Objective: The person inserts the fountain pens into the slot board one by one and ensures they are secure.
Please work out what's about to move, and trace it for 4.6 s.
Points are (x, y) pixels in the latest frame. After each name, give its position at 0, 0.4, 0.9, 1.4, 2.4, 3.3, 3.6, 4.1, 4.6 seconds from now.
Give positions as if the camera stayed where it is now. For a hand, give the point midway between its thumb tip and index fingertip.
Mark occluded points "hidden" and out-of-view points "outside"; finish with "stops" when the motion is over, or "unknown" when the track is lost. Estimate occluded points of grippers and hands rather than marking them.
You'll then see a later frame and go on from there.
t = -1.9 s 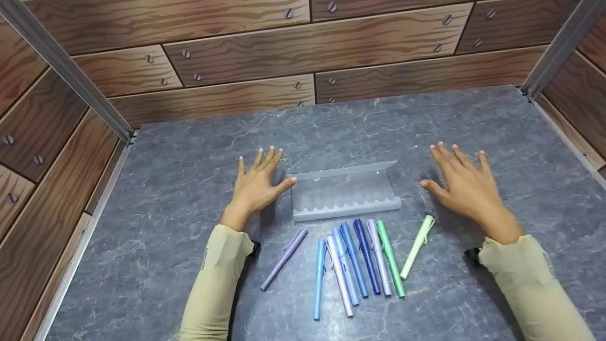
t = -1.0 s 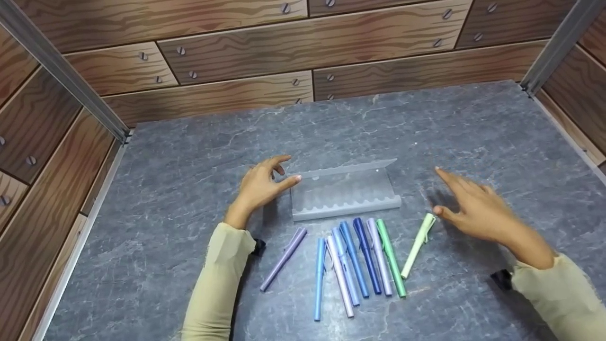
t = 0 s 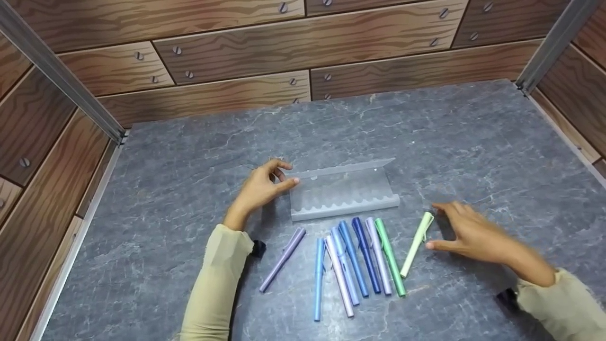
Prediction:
pale yellow-green fountain pen: (417, 244) (417, 244) (416, 244) (416, 245) (421, 244) (427, 234) (423, 226) (417, 204) (414, 181)
right hand: (433, 227) (430, 230) (432, 229) (429, 231) (432, 226) (436, 215) (433, 207) (430, 189) (430, 167)

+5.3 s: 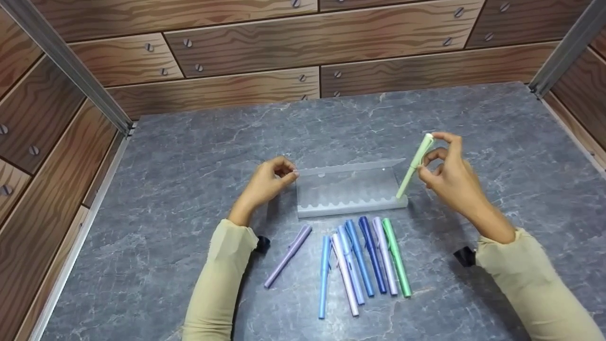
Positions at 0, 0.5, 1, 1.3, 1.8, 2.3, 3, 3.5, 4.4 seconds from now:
pale yellow-green fountain pen: (414, 166) (408, 164) (403, 167) (401, 167) stops
right hand: (432, 156) (422, 154) (413, 154) (411, 154) (409, 157) (406, 158) (408, 158) (412, 165) (399, 212)

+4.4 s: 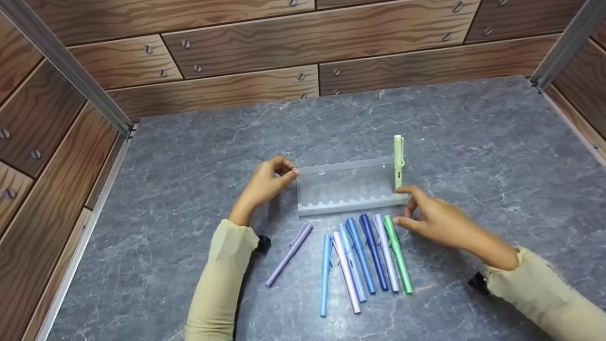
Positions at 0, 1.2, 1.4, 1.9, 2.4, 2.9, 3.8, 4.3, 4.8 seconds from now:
green fountain pen: (398, 254) (399, 254) (400, 255) (403, 255) (404, 256) (405, 251) (407, 228) (409, 214) (404, 194)
right hand: (399, 209) (389, 230) (389, 232) (391, 235) (391, 236) (395, 230) (401, 209) (408, 194) (406, 177)

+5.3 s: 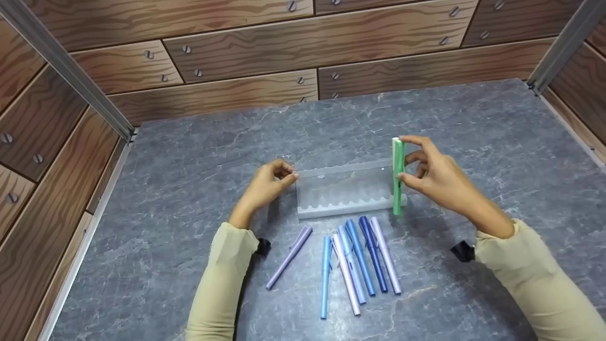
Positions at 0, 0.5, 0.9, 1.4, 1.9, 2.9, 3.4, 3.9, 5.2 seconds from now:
green fountain pen: (399, 178) (396, 166) (394, 163) (391, 166) (389, 168) stops
right hand: (405, 164) (405, 154) (404, 151) (399, 156) (398, 158) (394, 167) (393, 166) (391, 163) (392, 162)

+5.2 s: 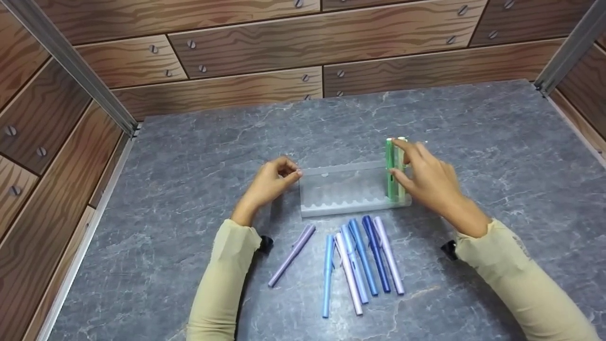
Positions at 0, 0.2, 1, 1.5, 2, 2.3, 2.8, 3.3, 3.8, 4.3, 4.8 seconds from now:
lavender fountain pen: (389, 255) (389, 255) (389, 255) (389, 255) (389, 255) (389, 255) (391, 255) (393, 251) (399, 255) (400, 250) (397, 236)
right hand: (397, 161) (396, 166) (386, 198) (384, 219) (385, 229) (384, 233) (382, 234) (380, 232) (387, 237) (390, 231) (390, 217)

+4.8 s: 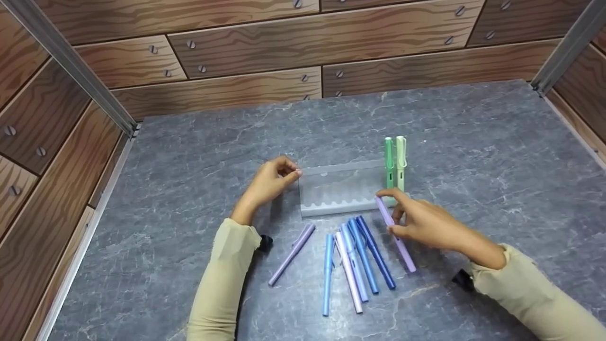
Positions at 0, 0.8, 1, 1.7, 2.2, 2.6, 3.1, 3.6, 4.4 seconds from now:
lavender fountain pen: (396, 234) (391, 207) (390, 201) (390, 188) (386, 183) (388, 173) (385, 170) stops
right hand: (389, 215) (391, 192) (391, 186) (393, 174) (390, 169) (392, 162) (391, 161) (390, 161) (387, 164)

